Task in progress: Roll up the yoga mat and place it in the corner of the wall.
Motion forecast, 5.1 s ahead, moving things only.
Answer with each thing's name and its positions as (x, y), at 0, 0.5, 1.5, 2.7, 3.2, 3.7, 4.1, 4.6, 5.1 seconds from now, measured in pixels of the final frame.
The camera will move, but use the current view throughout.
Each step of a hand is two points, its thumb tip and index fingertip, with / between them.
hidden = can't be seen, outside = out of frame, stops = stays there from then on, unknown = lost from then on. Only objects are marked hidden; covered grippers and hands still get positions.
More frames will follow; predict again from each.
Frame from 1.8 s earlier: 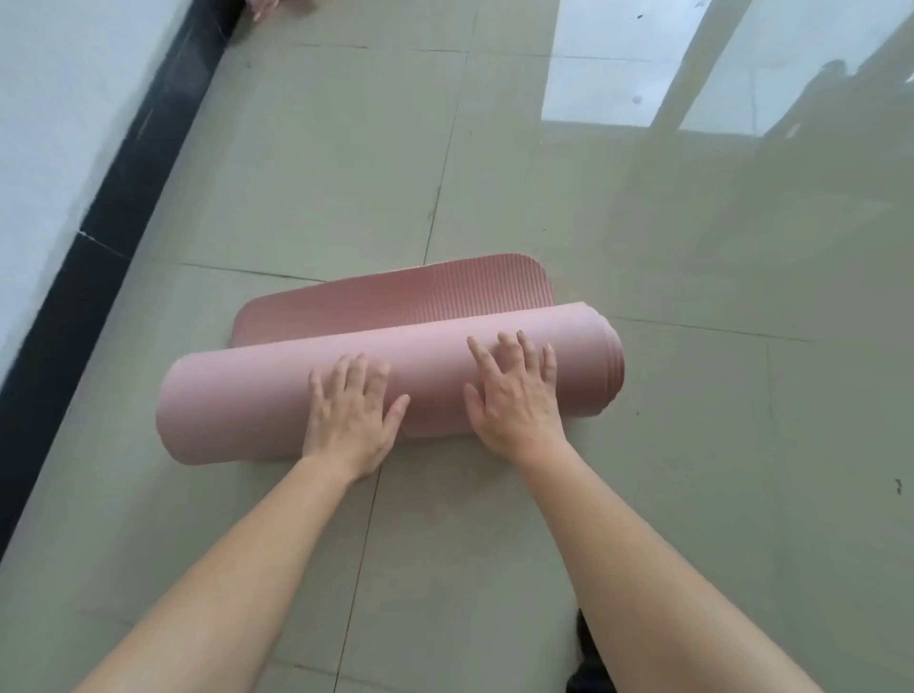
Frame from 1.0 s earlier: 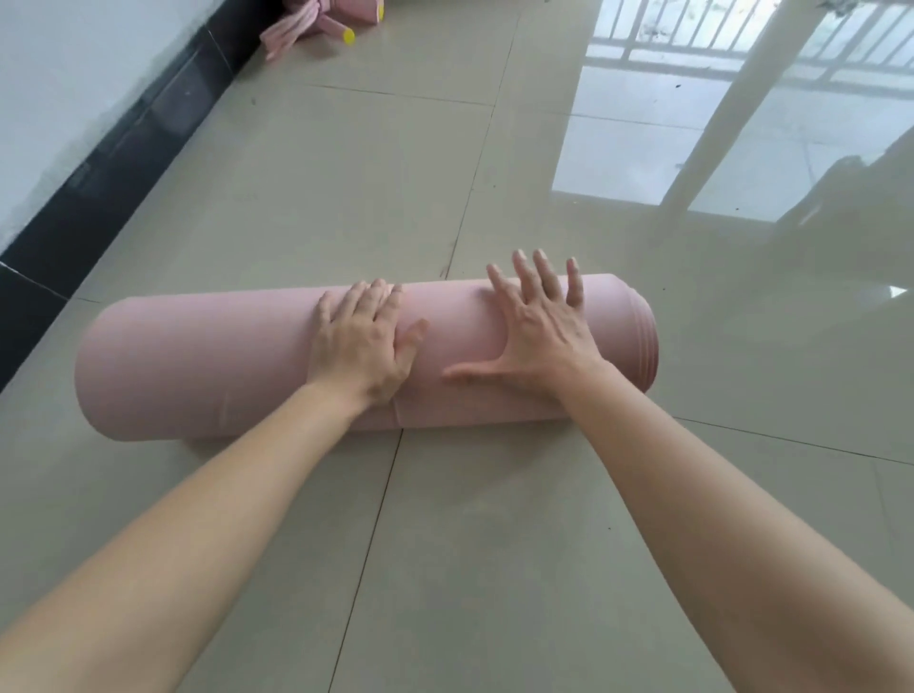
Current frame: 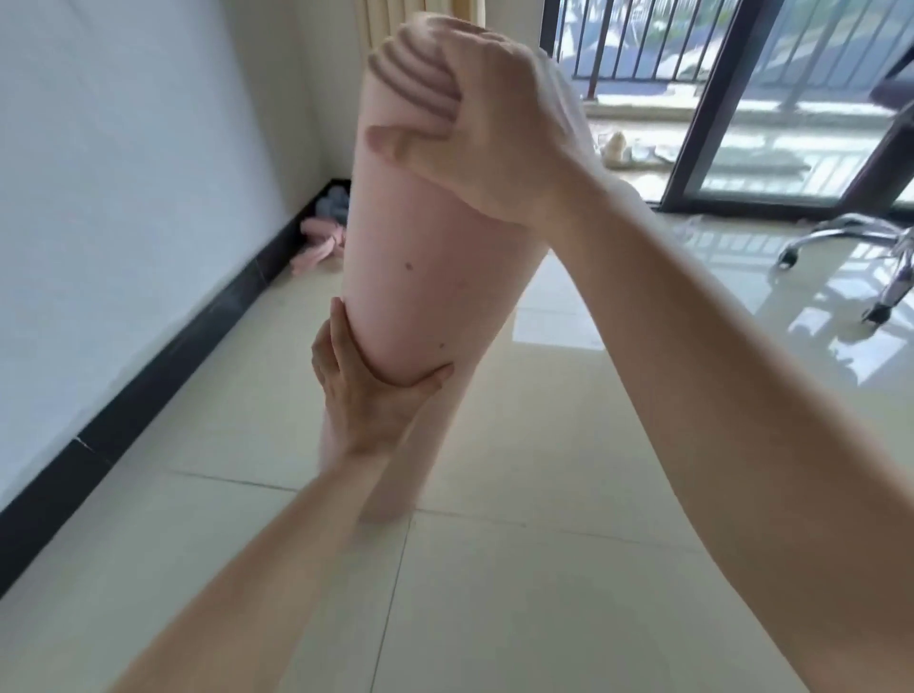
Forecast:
pink yoga mat: (426, 279) (461, 342) (418, 273) outside outside outside (384, 22) outside outside
left hand: (453, 367)/(336, 300) (308, 77)/(333, 67) (333, 216)/(395, 223) outside outside outside (365, 14)/(364, 28) outside/(345, 0) outside
right hand: (361, 109)/(425, 80) (403, 157)/(398, 140) (497, 195)/(447, 220) outside outside outside (401, 22)/(412, 27) outside outside

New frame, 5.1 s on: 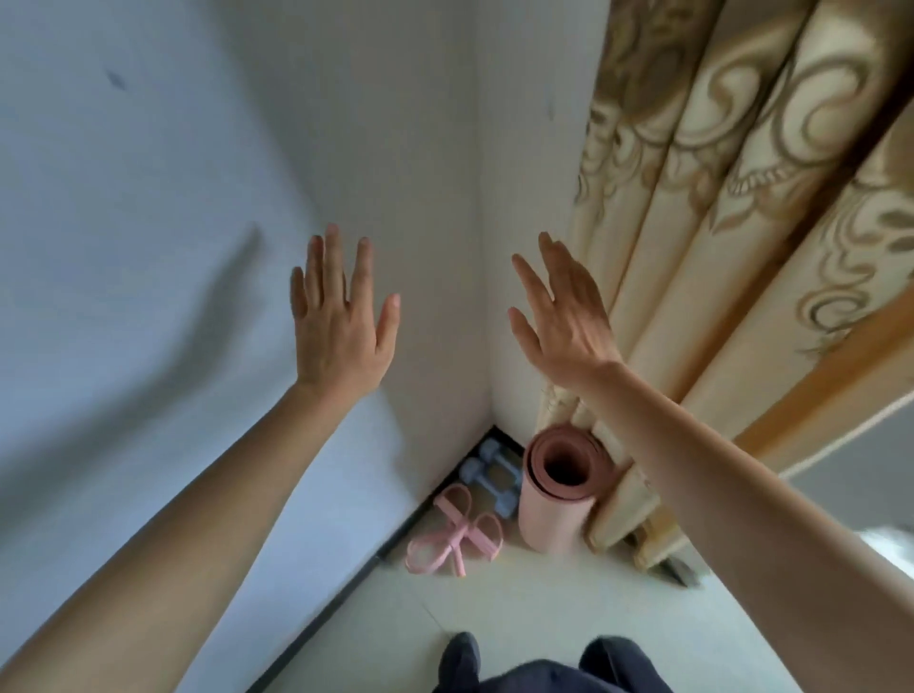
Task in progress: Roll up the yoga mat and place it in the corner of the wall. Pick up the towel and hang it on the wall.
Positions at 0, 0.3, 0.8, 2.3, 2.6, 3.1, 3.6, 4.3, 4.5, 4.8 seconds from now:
left hand: (390, 297)/(360, 251) (256, 479)/(174, 451) unknown
right hand: (517, 308)/(525, 255) (432, 355)/(420, 286) unknown

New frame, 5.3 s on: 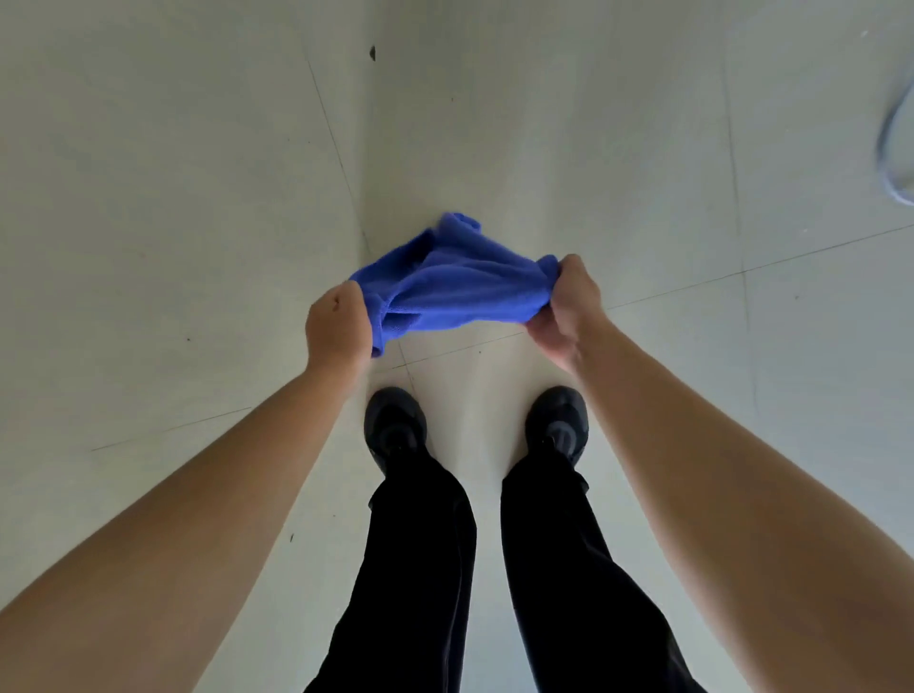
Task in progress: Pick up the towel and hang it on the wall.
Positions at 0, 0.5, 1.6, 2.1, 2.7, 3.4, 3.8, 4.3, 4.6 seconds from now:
blue towel: (451, 281) (634, 303) hidden hidden hidden hidden hidden hidden hidden

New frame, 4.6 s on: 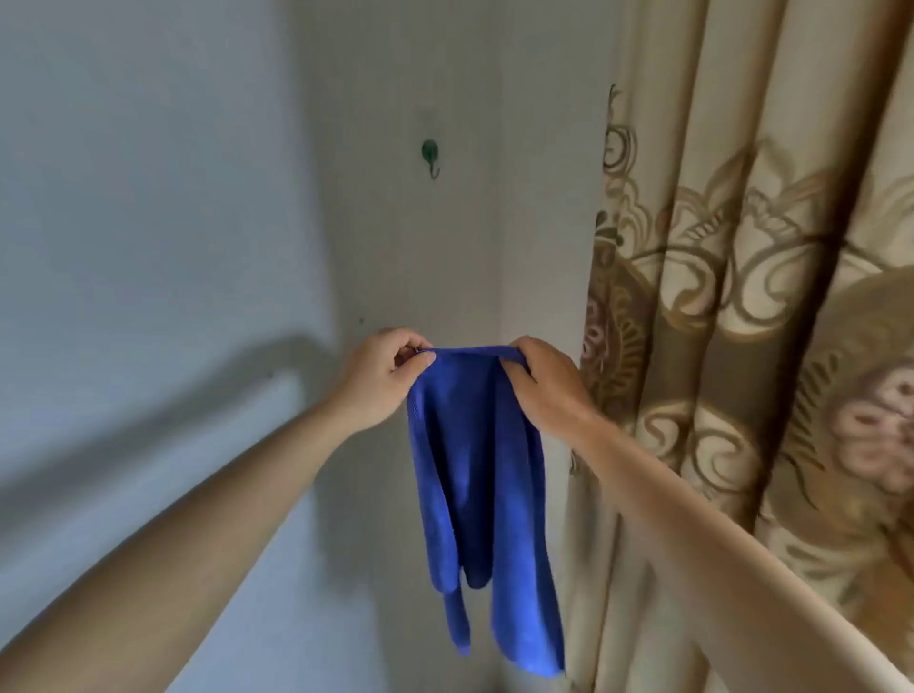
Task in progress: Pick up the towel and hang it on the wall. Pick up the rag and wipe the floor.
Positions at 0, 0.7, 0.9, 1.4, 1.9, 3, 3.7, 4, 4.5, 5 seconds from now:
blue towel: (483, 486) (432, 284) (433, 293) (436, 306) (437, 310) hidden hidden hidden hidden hidden
left hand: (427, 356)/(430, 358) (386, 172)/(387, 179) (384, 175)/(383, 182) (392, 194)/(394, 200) (367, 350)/(362, 324) unknown
right hand: (511, 357)/(504, 370) (446, 135)/(448, 140) (450, 164)/(455, 166) (455, 212)/(448, 221) (456, 336)/(464, 332) unknown

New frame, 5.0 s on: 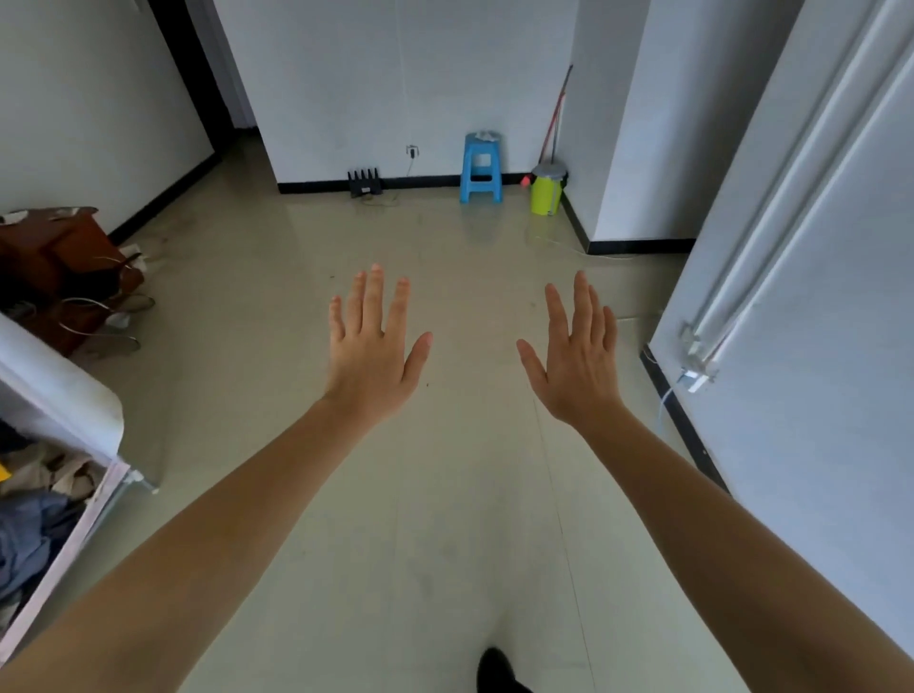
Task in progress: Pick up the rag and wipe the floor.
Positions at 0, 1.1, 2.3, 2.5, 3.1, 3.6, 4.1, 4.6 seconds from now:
left hand: (424, 333)/(397, 284) (410, 102)/(400, 85) (438, 78)/(435, 71) (443, 72)/(439, 67) (456, 69)/(455, 68) (470, 88)/(470, 90) (473, 134)/(475, 134) (473, 123)/(475, 124)
right hand: (523, 341)/(555, 289) (450, 121)/(462, 103) (467, 85)/(475, 74) (472, 79)/(481, 70) (477, 79)/(484, 72) (486, 99)/(489, 99) (482, 132)/(487, 130) (490, 119)/(489, 124)

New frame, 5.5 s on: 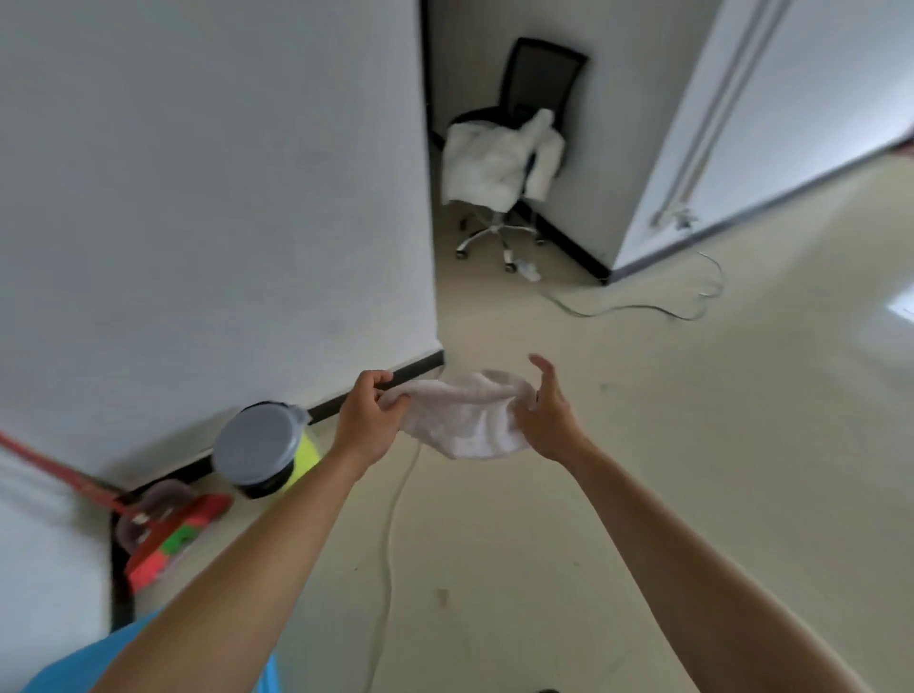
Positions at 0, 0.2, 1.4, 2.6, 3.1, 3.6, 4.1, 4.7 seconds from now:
white rag: (464, 414) (598, 414) outside outside outside (899, 160) (817, 243) (758, 254)
left hand: (405, 396)/(393, 379) (569, 368)/(552, 348) outside outside outside (884, 145)/(883, 146) (810, 233)/(810, 234) (750, 248)/(746, 249)
right hand: (521, 404)/(522, 364) (668, 414)/(648, 387) outside outside outside outside (838, 236)/(828, 236) (775, 253)/(764, 251)

